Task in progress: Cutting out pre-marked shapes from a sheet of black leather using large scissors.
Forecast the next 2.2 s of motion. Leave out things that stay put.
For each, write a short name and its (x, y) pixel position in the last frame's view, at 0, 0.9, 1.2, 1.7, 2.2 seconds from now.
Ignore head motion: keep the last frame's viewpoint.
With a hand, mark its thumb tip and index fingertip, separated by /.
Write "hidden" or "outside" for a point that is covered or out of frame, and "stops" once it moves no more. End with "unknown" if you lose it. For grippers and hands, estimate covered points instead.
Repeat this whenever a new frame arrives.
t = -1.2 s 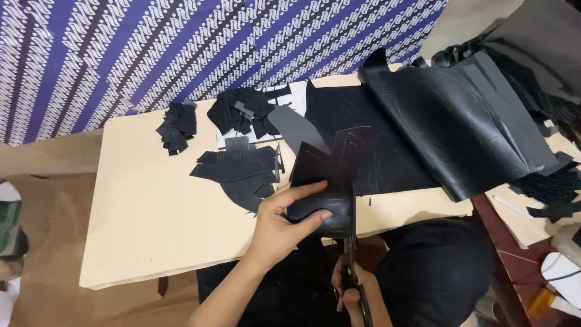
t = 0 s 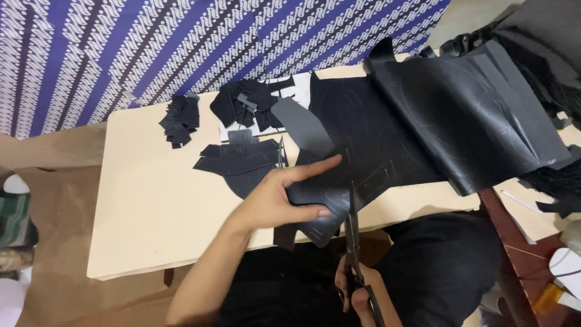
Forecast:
large black scissors: (353, 243) (341, 241) (340, 242) (343, 242) (349, 249)
marked black leather piece: (331, 195) (326, 196) (325, 203) (322, 199) (323, 211)
left hand: (328, 213)/(336, 161) (318, 211)/(356, 175) (321, 220)/(360, 182) (324, 217)/(359, 175) (331, 209)/(356, 176)
right hand: (363, 283)/(341, 290) (356, 292)/(351, 303) (356, 282)/(337, 291) (358, 285)/(349, 294) (373, 283)/(343, 293)

